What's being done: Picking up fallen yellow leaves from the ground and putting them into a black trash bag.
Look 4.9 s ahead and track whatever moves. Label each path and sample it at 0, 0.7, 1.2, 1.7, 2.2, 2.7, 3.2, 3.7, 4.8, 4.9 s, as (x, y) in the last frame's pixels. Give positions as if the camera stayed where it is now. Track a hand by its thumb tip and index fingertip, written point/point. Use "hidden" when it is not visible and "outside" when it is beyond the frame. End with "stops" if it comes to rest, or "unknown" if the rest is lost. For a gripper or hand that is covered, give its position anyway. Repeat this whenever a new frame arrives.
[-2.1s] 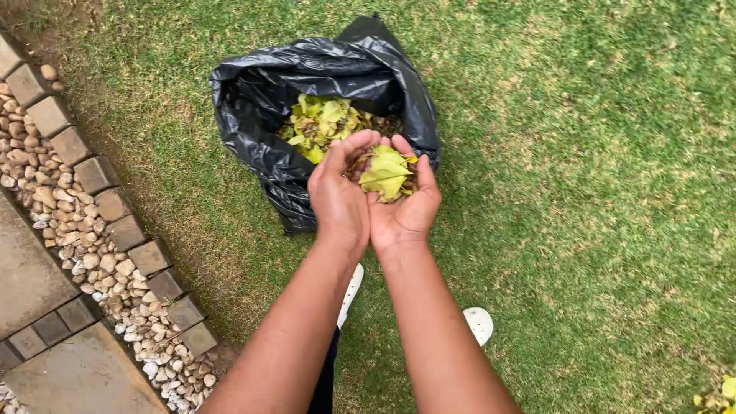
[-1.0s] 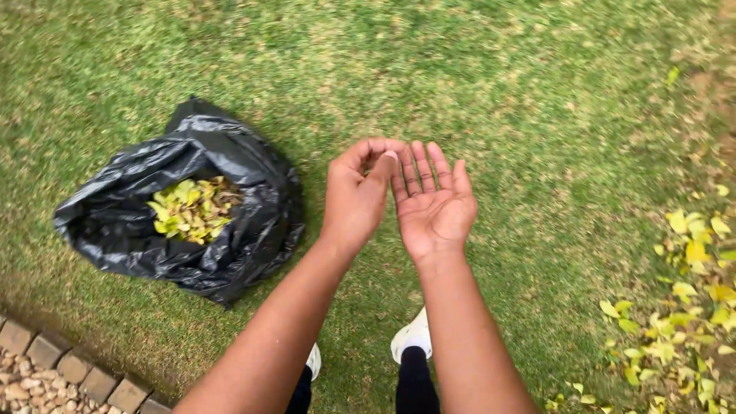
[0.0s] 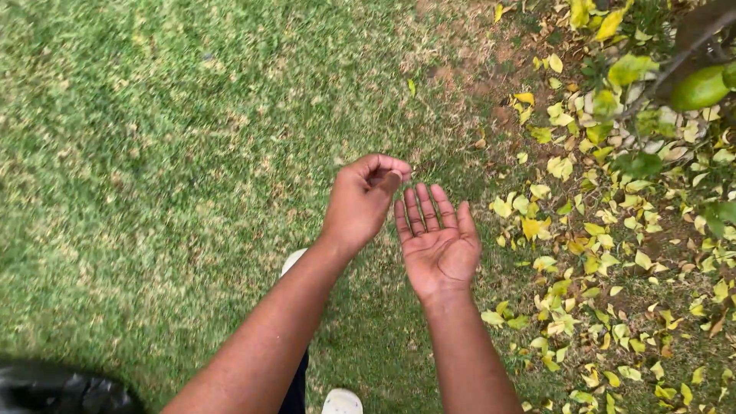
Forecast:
bunch of small green and brown leaves: (412, 86) (412, 86) (424, 154) (431, 191) stops
left hand: (397, 173)/(406, 169) (367, 168)/(369, 154) (355, 172)/(369, 166) (434, 176)/(438, 173) (406, 187)/(414, 182) (424, 185)/(423, 182) (426, 182)/(427, 180) (412, 179)/(415, 173) (425, 176)/(432, 172) (429, 178)/(434, 177)
right hand: (467, 202)/(435, 190) (414, 182)/(397, 173) (419, 180)/(404, 175) (449, 186)/(438, 176) (454, 196)/(446, 188) (449, 195)/(440, 186) (450, 192)/(442, 187) (449, 192)/(442, 186) (451, 191)/(443, 180) (451, 190)/(444, 180)

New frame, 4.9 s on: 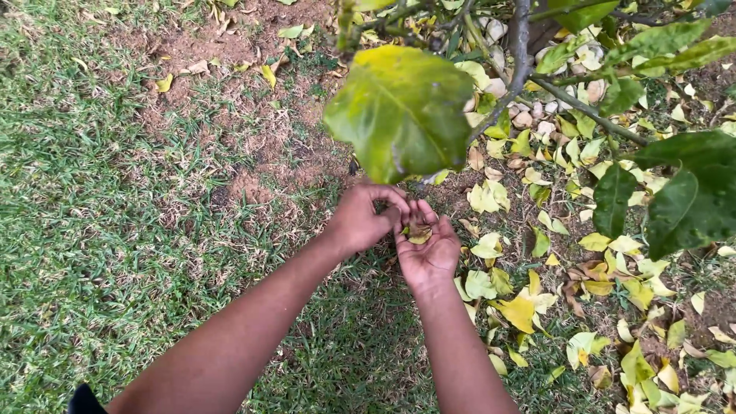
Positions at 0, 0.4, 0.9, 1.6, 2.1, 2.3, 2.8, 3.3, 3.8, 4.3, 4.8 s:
bunch of small green and brown leaves: (417, 236) (419, 236) (429, 232) (430, 238) (448, 237) (457, 242) (459, 236) (475, 248) hidden hidden hidden
broad yellow-green leaf: (439, 175) (439, 175) (439, 175) (439, 175) (439, 175) (439, 175) (439, 175) (447, 178) (481, 240) (481, 244) (455, 232)
left hand: (395, 209)/(403, 205) (375, 206)/(369, 162) (420, 218)/(416, 199) (407, 207)/(397, 168) (417, 208)/(420, 199) (405, 213)/(418, 180) (436, 221)/(446, 215) (420, 216)/(429, 175) (418, 215)/(431, 205) (416, 219)/(408, 205) (431, 202)/(427, 198)
right hand: (443, 217)/(423, 204) (442, 218)/(427, 210) (457, 218)/(432, 204) (455, 225)/(440, 212) (469, 224)/(456, 209) (480, 227)/(465, 211) (483, 225)/(469, 207) (503, 241)/(489, 224) (497, 232)/(488, 214) (500, 234)/(484, 214) (476, 221)/(460, 202)

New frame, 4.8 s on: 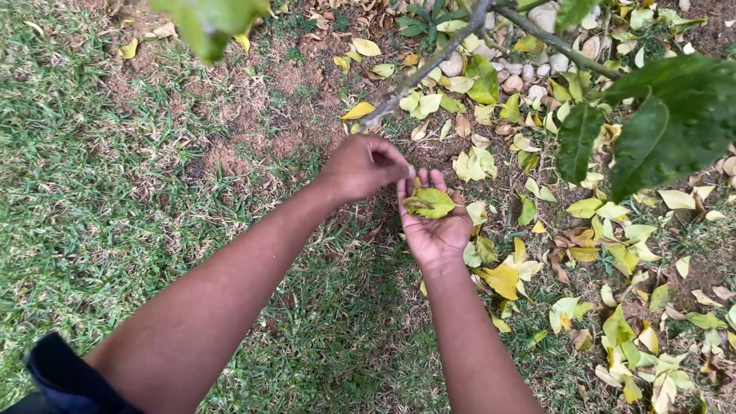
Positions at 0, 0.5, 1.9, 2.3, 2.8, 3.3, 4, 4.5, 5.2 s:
broad yellow-green leaf: (430, 204) (445, 207) (455, 206) (461, 205) (464, 206) (464, 206) (463, 208) (454, 201) (450, 200)
left hand: (404, 173)/(400, 169) (378, 175)/(372, 162) (390, 226)/(380, 215) (389, 181)/(387, 182) (402, 217)/(394, 211) (412, 207)/(399, 208) (408, 225)/(394, 214) (358, 169)/(358, 162) (371, 205)/(371, 203)
right hand: (454, 191)/(436, 172) (464, 197)/(448, 178) (477, 198)/(459, 180) (481, 197)/(464, 179) (486, 198)/(467, 178) (485, 199)/(466, 179) (485, 199)/(465, 181) (477, 191)/(455, 175) (475, 187)/(452, 172)

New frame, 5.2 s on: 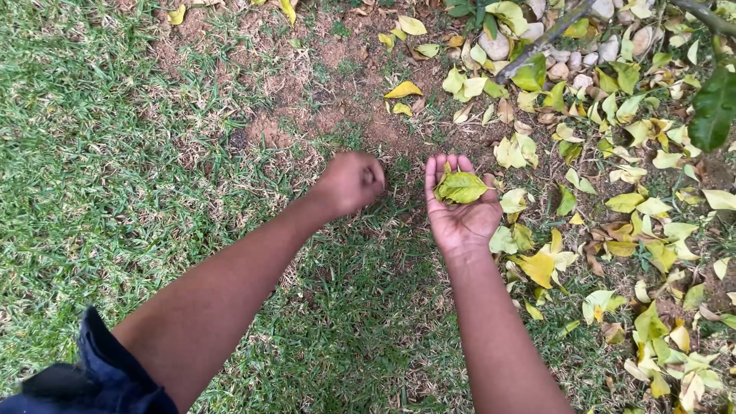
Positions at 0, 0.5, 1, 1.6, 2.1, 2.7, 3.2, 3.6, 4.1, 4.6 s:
broad yellow-green leaf: (461, 187) (460, 186) (454, 183) (452, 179) stops
left hand: (377, 190)/(377, 189) (361, 147)/(356, 152) (382, 179)/(358, 175) (322, 90)/(345, 101) (322, 110)/(325, 116) (293, 75)/(298, 68) (286, 96)/(318, 73) (303, 102)/(340, 75) (308, 100)/(330, 93) (317, 93)/(332, 82)
right hand: (488, 174)/(464, 158) (483, 174)/(461, 156) (476, 171)/(453, 152) (475, 167)/(450, 149) (469, 166)/(446, 148) (476, 163)/(451, 148) (472, 161)/(449, 147) stops

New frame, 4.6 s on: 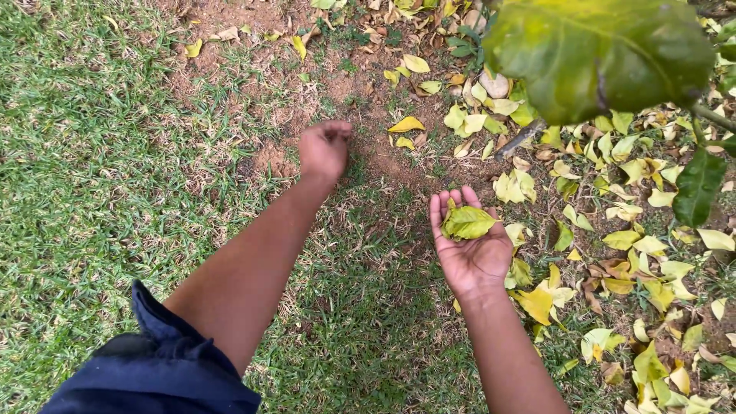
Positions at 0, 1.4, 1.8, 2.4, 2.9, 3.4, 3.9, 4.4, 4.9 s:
broad yellow-green leaf: (468, 222) (474, 222) (458, 210) hidden hidden hidden hidden hidden hidden
long bright yellow leaf: (406, 124) hidden (395, 113) hidden hidden hidden hidden hidden hidden
left hand: (337, 136)/(351, 126) (371, 143)/(366, 130) (382, 132)/(396, 118) unknown
right hand: (490, 207)/(466, 187) (494, 209)/(472, 191) (482, 194)/(452, 173) unknown

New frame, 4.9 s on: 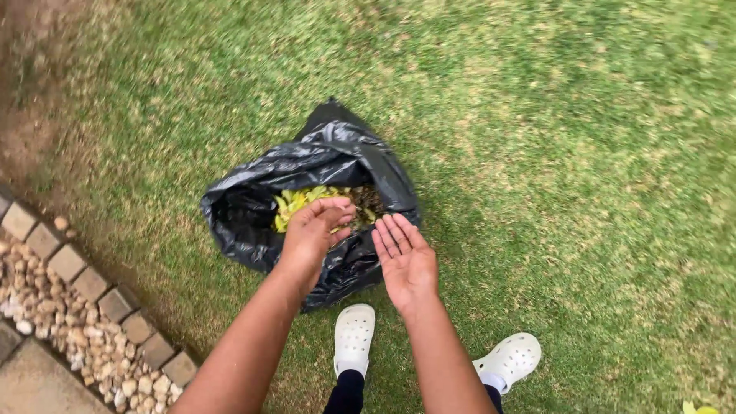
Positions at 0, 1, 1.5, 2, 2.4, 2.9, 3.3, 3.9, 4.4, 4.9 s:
left hand: (340, 209)/(347, 203) outside outside outside outside outside outside outside outside (690, 286)/(693, 284)
right hand: (414, 226)/(395, 215) outside outside outside outside outside outside outside outside outside

